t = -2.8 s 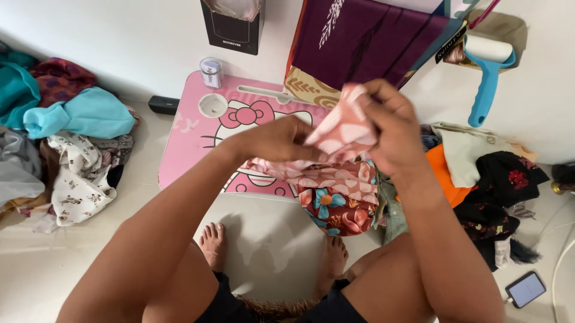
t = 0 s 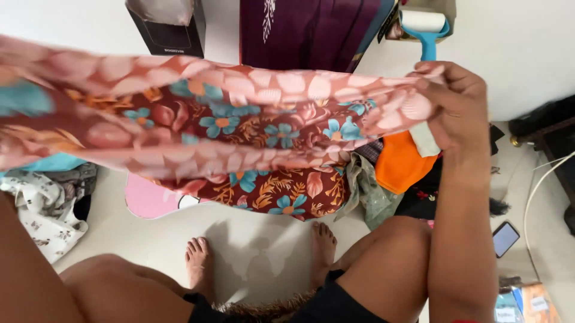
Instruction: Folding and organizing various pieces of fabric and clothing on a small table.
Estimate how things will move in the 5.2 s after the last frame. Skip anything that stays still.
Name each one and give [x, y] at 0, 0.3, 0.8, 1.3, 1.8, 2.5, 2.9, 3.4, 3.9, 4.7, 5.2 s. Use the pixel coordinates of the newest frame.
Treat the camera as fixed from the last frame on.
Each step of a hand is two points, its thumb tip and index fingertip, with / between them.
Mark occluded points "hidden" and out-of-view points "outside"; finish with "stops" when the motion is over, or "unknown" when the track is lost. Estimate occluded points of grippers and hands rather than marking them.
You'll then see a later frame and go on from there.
maroon floral scarf with pink leaf border: [243, 135] [266, 158] [271, 165] [270, 168] [270, 162] [272, 175] [276, 174] [275, 173] [274, 171] stops
left hand: [30, 79]/[39, 80] [145, 125]/[150, 104] [262, 109]/[260, 98] [248, 101]/[268, 85] [248, 99]/[240, 61] [285, 129]/[295, 106] [287, 125]/[288, 111] [285, 135]/[286, 133] [282, 128]/[290, 128] [264, 136]/[253, 132] [263, 141]/[245, 140]
right hand: [421, 84]/[424, 69] [397, 74]/[399, 64] [321, 104]/[320, 96] [316, 110]/[304, 111] [291, 120]/[295, 124] [288, 128]/[289, 124] [300, 122]/[304, 113] [304, 125]/[306, 115] [327, 129]/[334, 119] [333, 119]/[342, 109] [340, 116]/[349, 107]

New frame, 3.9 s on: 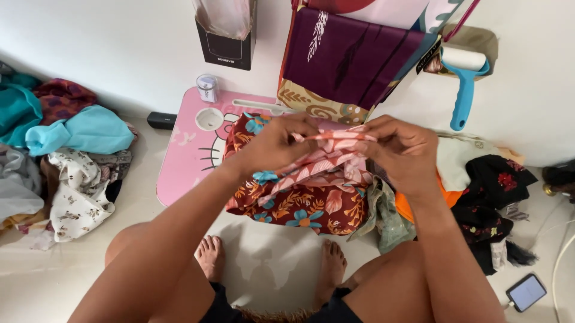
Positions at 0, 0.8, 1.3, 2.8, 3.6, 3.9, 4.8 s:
maroon floral scarf with pink leaf border: [304, 182] [302, 182] [300, 182] [294, 221] [310, 201] [310, 200] [297, 184]
left hand: [317, 143]/[324, 144] [298, 148]/[289, 144] [296, 153]/[280, 150] [206, 147]/[203, 118] [324, 158]/[319, 142] [319, 147]/[319, 142] [291, 100]/[292, 100]
right hand: [359, 148]/[367, 140] [365, 139]/[375, 131] [373, 138]/[381, 130] [374, 133]/[383, 128] [321, 145]/[324, 135] [325, 136]/[329, 140] [314, 168]/[332, 170]

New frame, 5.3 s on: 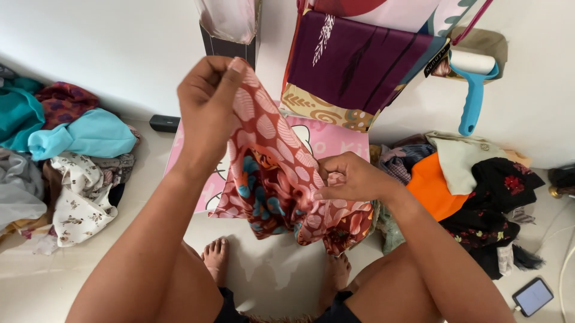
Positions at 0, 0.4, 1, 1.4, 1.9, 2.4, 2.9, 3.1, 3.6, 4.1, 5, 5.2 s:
maroon floral scarf with pink leaf border: [280, 179] [276, 175] [269, 181] [262, 177] [256, 177] [256, 174] [249, 173] [246, 174] [243, 174] [240, 173] [317, 206] [318, 206]
left hand: [237, 67]/[244, 70] [212, 59]/[217, 61] [200, 62]/[201, 62] [163, 50]/[164, 53] [127, 44]/[131, 48] [118, 40]/[122, 47] [73, 39]/[84, 44] [61, 37]/[76, 45] [37, 45]/[64, 61] [18, 74]/[59, 57] [324, 162]/[335, 143] [327, 163]/[332, 155]
right hand: [319, 197]/[334, 190] [323, 178]/[328, 175] [307, 186]/[315, 181] [309, 180]/[310, 178] [319, 170]/[322, 168] [337, 166]/[339, 160] [352, 185]/[363, 183] [344, 188]/[355, 188] [350, 185]/[356, 183] [378, 176]/[375, 167] [342, 163]/[342, 159] [345, 164]/[344, 160]

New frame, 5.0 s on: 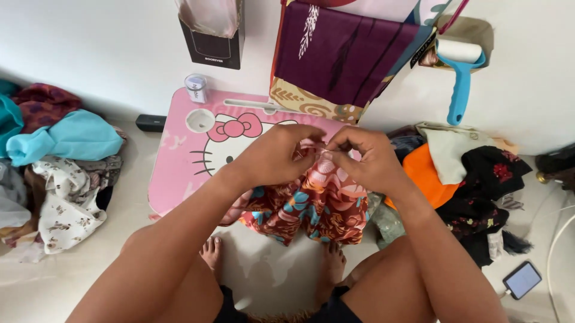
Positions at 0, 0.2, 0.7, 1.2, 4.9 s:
maroon floral scarf with pink leaf border: [305, 199] [306, 199] [305, 196] [279, 171] [240, 174]
left hand: [310, 155]/[321, 135] [314, 155]/[319, 147] [309, 149]/[313, 145] [213, 80]/[216, 72] [24, 75]/[55, 81]
right hand: [329, 154]/[329, 150] [331, 155]/[331, 152] [327, 164]/[330, 160] [349, 165]/[358, 166] [418, 157]/[420, 146]

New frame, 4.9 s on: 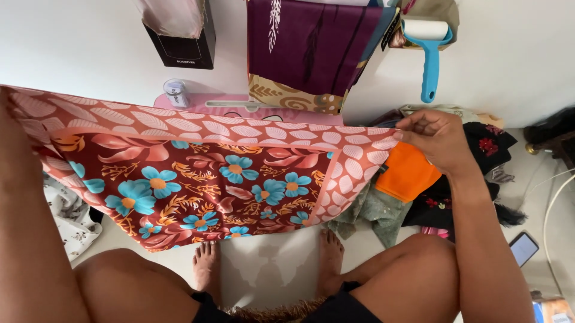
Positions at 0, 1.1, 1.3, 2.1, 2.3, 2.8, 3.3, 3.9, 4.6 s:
maroon floral scarf with pink leaf border: [220, 170] [264, 175] [272, 164] [272, 175] [272, 172] [271, 182] [281, 184] stops
left hand: outside/[23, 95] [155, 87]/[165, 84] [219, 84]/[225, 81] [223, 107]/[225, 107] [220, 105]/[223, 104] [256, 111]/[252, 83] [286, 131]/[270, 84] [290, 132]/[298, 103] [296, 135]/[298, 116]
right hand: [397, 137]/[399, 126] [426, 103]/[425, 94] [400, 83]/[404, 74] [366, 102]/[367, 96] [368, 111]/[369, 105] [282, 114]/[284, 122] [284, 115]/[286, 120] [301, 123]/[300, 123] [303, 128]/[299, 128]

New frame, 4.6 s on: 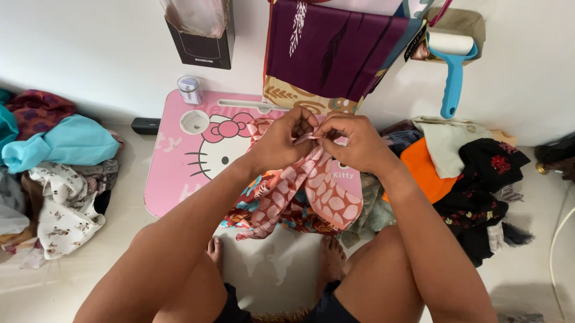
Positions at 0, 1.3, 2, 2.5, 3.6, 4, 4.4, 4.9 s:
maroon floral scarf with pink leaf border: [292, 190] [290, 194] [297, 200] [314, 201] [253, 217] [252, 209] [260, 203] [251, 198]
left hand: [313, 143]/[317, 125] [311, 153]/[313, 142] [294, 190]/[285, 186] [230, 193]/[205, 187] [144, 171]/[153, 166] [127, 149]/[137, 143] [135, 156]/[131, 152] [114, 150]/[114, 150]
right hand: [322, 137]/[318, 137] [324, 137]/[327, 139] [392, 149]/[401, 139] [500, 136]/[515, 133] [426, 218]/[424, 207] [411, 189]/[410, 179] [416, 170]/[417, 164] [420, 155]/[426, 147]

